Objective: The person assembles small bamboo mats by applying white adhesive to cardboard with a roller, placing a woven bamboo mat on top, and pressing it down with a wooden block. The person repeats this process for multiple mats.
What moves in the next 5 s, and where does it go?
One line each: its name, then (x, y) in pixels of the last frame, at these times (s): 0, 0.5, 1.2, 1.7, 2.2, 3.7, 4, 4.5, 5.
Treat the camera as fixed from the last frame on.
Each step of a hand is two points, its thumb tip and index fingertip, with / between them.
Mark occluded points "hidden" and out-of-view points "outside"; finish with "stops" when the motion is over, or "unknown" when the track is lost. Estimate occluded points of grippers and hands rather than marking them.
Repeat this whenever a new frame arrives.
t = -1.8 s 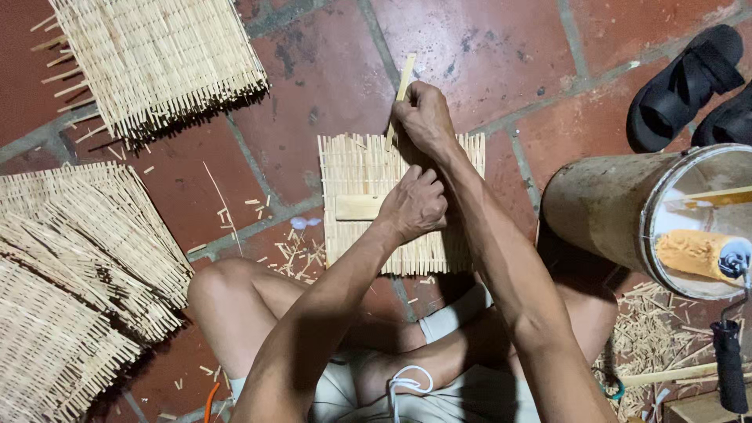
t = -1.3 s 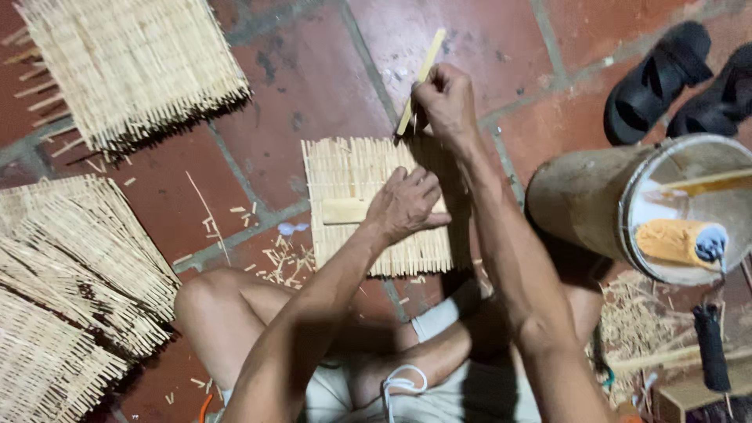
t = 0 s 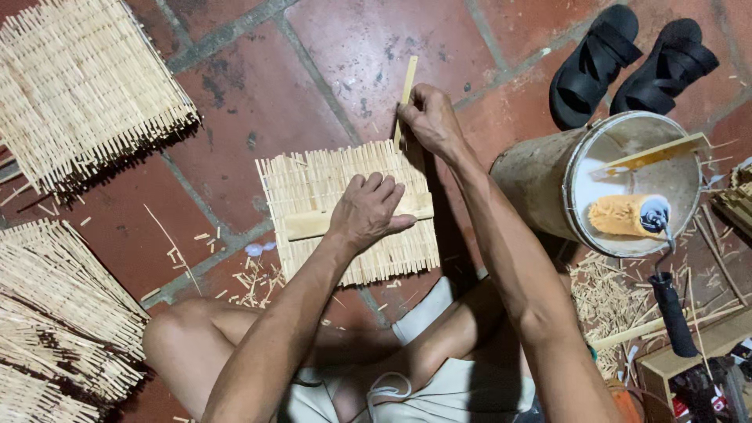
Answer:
thin flat bamboo stick: (405, 101) (425, 93) (419, 100) (459, 115) (466, 246) (407, 294) (406, 294) (372, 299) (375, 301)
left hand: (412, 224)/(396, 190) (412, 225)/(395, 195) (412, 221)/(399, 188) (406, 206)/(400, 191) (407, 209)/(399, 194) (408, 212)/(401, 191) stops
right hand: (402, 107)/(408, 110) (419, 98)/(420, 103) (416, 106)/(419, 107) (452, 116)/(451, 119) (464, 241)/(459, 237) (410, 306)/(413, 282) (406, 300)/(409, 278) (375, 308)/(376, 284) (373, 311)/(374, 288)

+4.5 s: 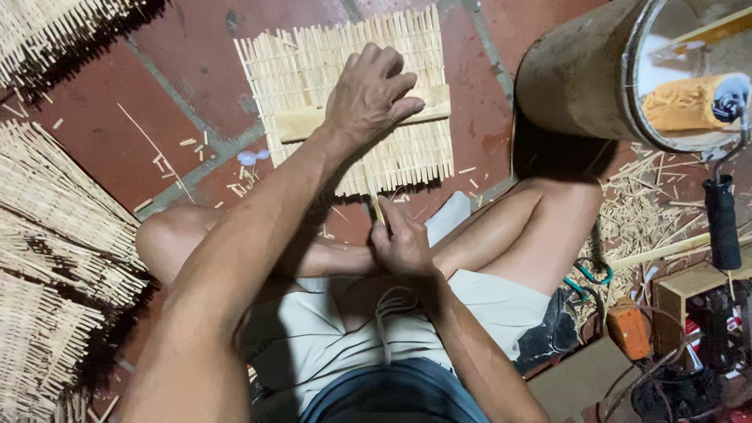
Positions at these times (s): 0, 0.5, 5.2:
thin flat bamboo stick: (378, 211) (381, 213) (309, 222)
right hand: (382, 221)/(383, 196) (379, 223)/(380, 199) (320, 234)/(313, 218)

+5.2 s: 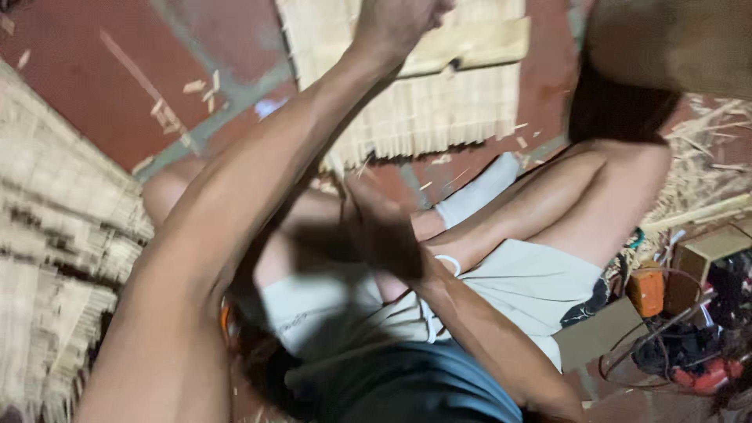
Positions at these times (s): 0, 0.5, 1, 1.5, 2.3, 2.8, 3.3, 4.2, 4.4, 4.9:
thin flat bamboo stick: (342, 184) (492, 177) (482, 181) (484, 165) (557, 149) (521, 103) (520, 111) (500, 115) (492, 114) (530, 116)
right hand: (355, 197)/(347, 179) (483, 185)/(492, 158) (469, 193)/(475, 166) (457, 193)/(470, 162) (518, 144)/(510, 135) (483, 103)/(475, 95) (480, 110)/(475, 105) (462, 117)/(454, 112) (458, 115)/(450, 109) (489, 114)/(482, 115)

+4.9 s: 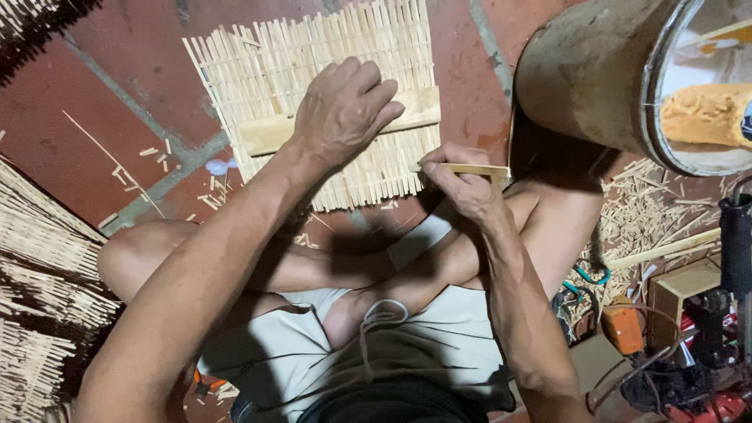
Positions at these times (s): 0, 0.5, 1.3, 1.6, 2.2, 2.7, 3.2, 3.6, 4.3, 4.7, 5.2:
thin flat bamboo stick: (463, 169) (498, 127) (480, 121) (476, 133) hidden hidden hidden hidden hidden hidden hidden
flat wooden block: (341, 122) (340, 119) (343, 156) (339, 165) (484, 83) (465, 97) (471, 89) stops
woven bamboo mat: (322, 112) (322, 112) (322, 112) (322, 112) (325, 102) (319, 105) (320, 112) (321, 115) (308, 112) (309, 117) (282, 106)
left hand: (400, 113)/(384, 97) (403, 113)/(383, 92) (395, 163)/(388, 118) (285, 121)/(271, 96) (243, 136)/(233, 125) (235, 143)/(219, 132) (225, 145)/(214, 136) (218, 155)/(208, 147) (206, 147)/(202, 140) (210, 157)/(213, 145) (193, 158)/(188, 145)
right hand: (431, 164)/(427, 164) (471, 138)/(480, 138) (474, 124)/(479, 112) (383, 164)/(380, 137) (470, 127)/(488, 107) (460, 130)/(471, 109) (421, 139)/(416, 125) (427, 142)/(418, 131) (417, 143)/(405, 130) (415, 128)/(414, 120) (401, 103)/(396, 94)

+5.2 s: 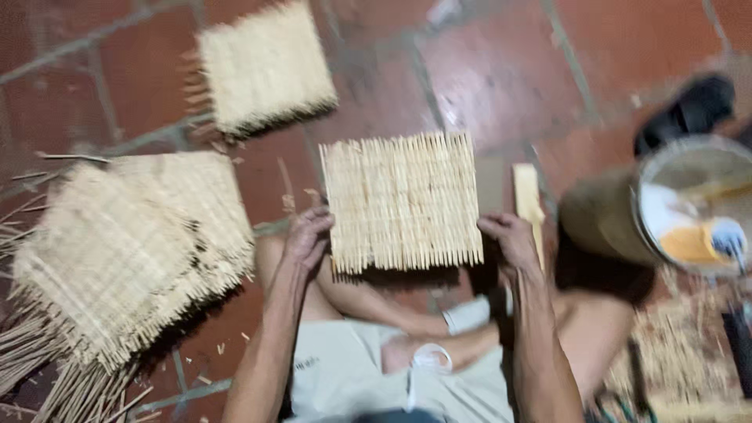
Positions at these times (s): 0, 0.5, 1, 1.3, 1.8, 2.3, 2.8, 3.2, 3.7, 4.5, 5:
woven bamboo mat: (402, 202) (268, 74) (268, 70) (271, 70) (272, 69) (272, 69) (270, 66) (265, 77) stops
orange paint roller with black handle: (719, 268) (719, 268) (719, 268) (719, 268) (719, 268) (719, 268) (719, 268) (719, 268) (719, 268) (731, 278) (685, 230)
left hand: (330, 219)/(330, 210) (218, 105)/(214, 99) (224, 91)/(221, 85) (226, 92)/(222, 85) (224, 96)/(223, 87) (218, 85)/(225, 80) (243, 85)/(227, 81) (244, 92)/(228, 83) (357, 223)/(358, 227) (355, 257)/(349, 238) (354, 256)/(347, 242)
right hand: (479, 223)/(476, 217) (334, 72)/(333, 67) (329, 66)/(329, 64) (332, 68)/(332, 63) (333, 67)/(334, 63) (329, 66)/(330, 56) (327, 65)/(325, 54) (357, 97)/(358, 89) (565, 310)/(569, 312) (712, 335)/(744, 336) (711, 264)/(719, 258)

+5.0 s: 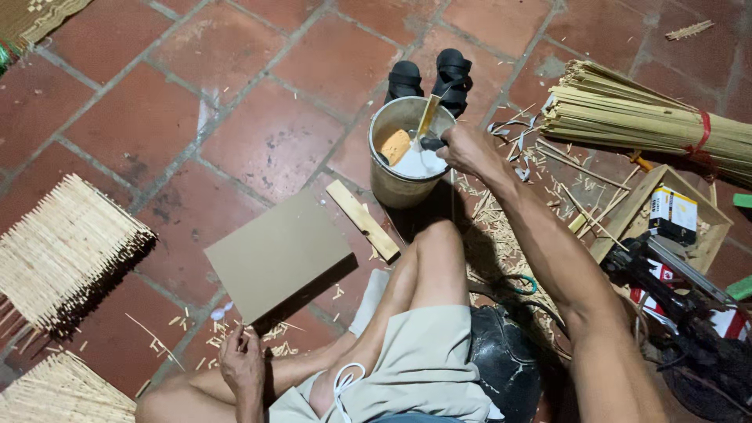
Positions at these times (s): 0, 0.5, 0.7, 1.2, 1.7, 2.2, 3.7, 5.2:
orange paint roller with black handle: (411, 146) (416, 142) (418, 146) (426, 146) (429, 152) (430, 156) (370, 154) (348, 194)
left hand: (252, 331)/(240, 325) (254, 332)/(243, 323) (252, 336)/(242, 321) (250, 341)/(242, 321) (248, 345)/(240, 322) (249, 345)/(243, 321) (240, 326)/(235, 312) (227, 315)/(227, 321)
right hand: (443, 154)/(447, 148) (459, 157)/(459, 153) (463, 156)/(463, 165) (469, 173)/(467, 164) (465, 184)/(466, 169) (477, 179)/(464, 182) (405, 179)/(399, 164) (351, 174)/(342, 166)

